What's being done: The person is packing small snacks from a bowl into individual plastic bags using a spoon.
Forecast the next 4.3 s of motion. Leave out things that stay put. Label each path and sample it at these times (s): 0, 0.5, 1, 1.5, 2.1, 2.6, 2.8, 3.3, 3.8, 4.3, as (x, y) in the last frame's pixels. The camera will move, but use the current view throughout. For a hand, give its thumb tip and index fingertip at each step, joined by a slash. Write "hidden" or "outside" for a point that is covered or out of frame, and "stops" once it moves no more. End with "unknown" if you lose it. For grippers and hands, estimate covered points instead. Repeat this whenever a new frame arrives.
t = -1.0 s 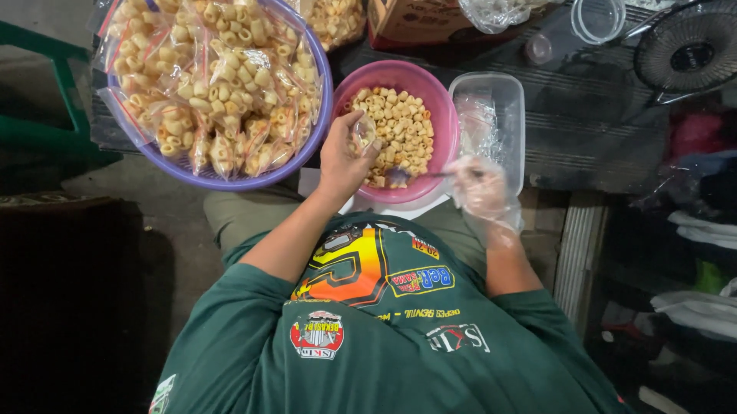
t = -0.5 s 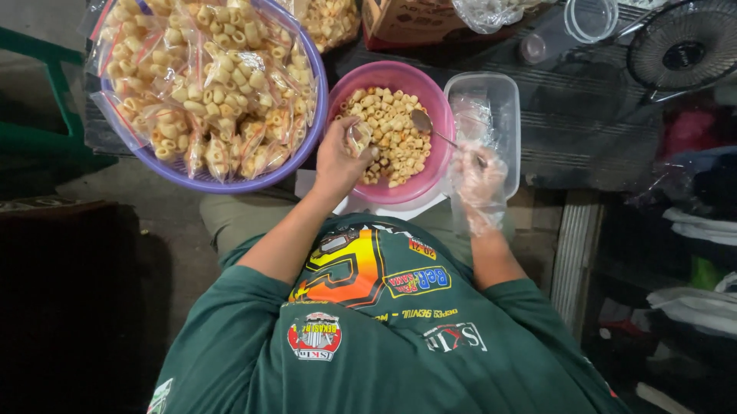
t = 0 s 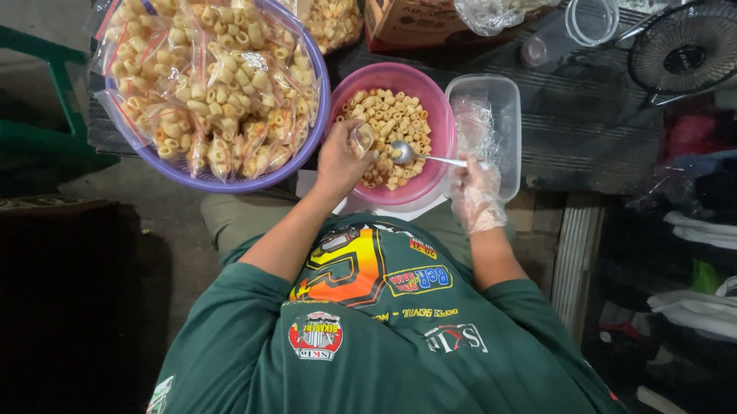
metal spoon: (431, 159) (444, 157) (435, 162) (419, 168) (424, 165) (433, 166) (428, 165) (446, 154) (446, 151) (414, 161)
small clear snack bag: (362, 139) (376, 155) (378, 159) (366, 151) (360, 143) (363, 145) (364, 145) (371, 149) (375, 150) (361, 143)
left hand: (377, 155)/(361, 123) (380, 161)/(377, 136) (380, 173)/(383, 138) (382, 156)/(371, 126) (377, 153)/(362, 122) (378, 157)/(367, 125) (379, 157)/(367, 125) (381, 160)/(373, 130) (387, 165)/(376, 130) (376, 158)/(362, 124)
right hand: (468, 155)/(461, 156) (494, 142)/(485, 149) (474, 162)/(471, 171) (437, 152)/(428, 158) (443, 158)/(437, 158) (464, 159)/(459, 159) (460, 160)/(454, 161) (501, 144)/(488, 148) (487, 149)/(478, 154) (438, 154)/(435, 156)

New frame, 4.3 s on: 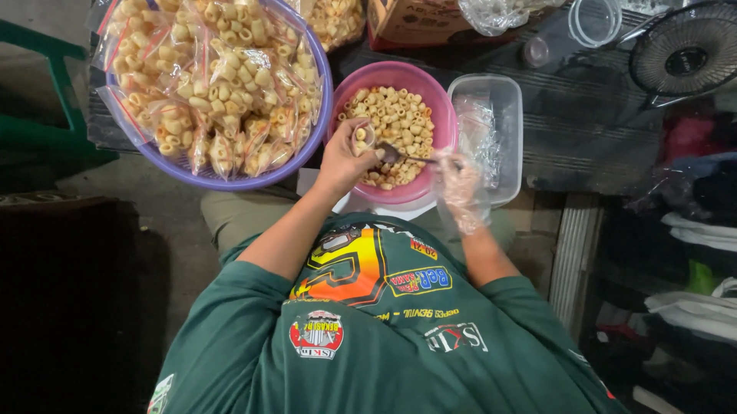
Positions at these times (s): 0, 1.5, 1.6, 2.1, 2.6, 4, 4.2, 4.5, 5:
metal spoon: (417, 159) (418, 167) (418, 169) (434, 165) (454, 155) (399, 180) (401, 188) stops
small clear snack bag: (364, 140) (366, 141) (366, 140) (368, 141) (381, 152) (380, 157) (379, 161) (395, 165) (399, 160)
left hand: (379, 156)/(365, 121) (380, 153)/(370, 119) (380, 154)/(370, 120) (383, 154)/(371, 120) (385, 166)/(383, 132) (388, 155)/(386, 128) (388, 154)/(387, 129) (407, 183)/(406, 142) (409, 184)/(401, 156)
right hand: (441, 152)/(437, 154) (438, 155)/(443, 157) (436, 162)/(437, 163) (463, 152)/(460, 156) (480, 158)/(485, 153) (414, 185)/(401, 180) (413, 190)/(412, 162) (402, 172)/(408, 157) (408, 165)/(411, 160)

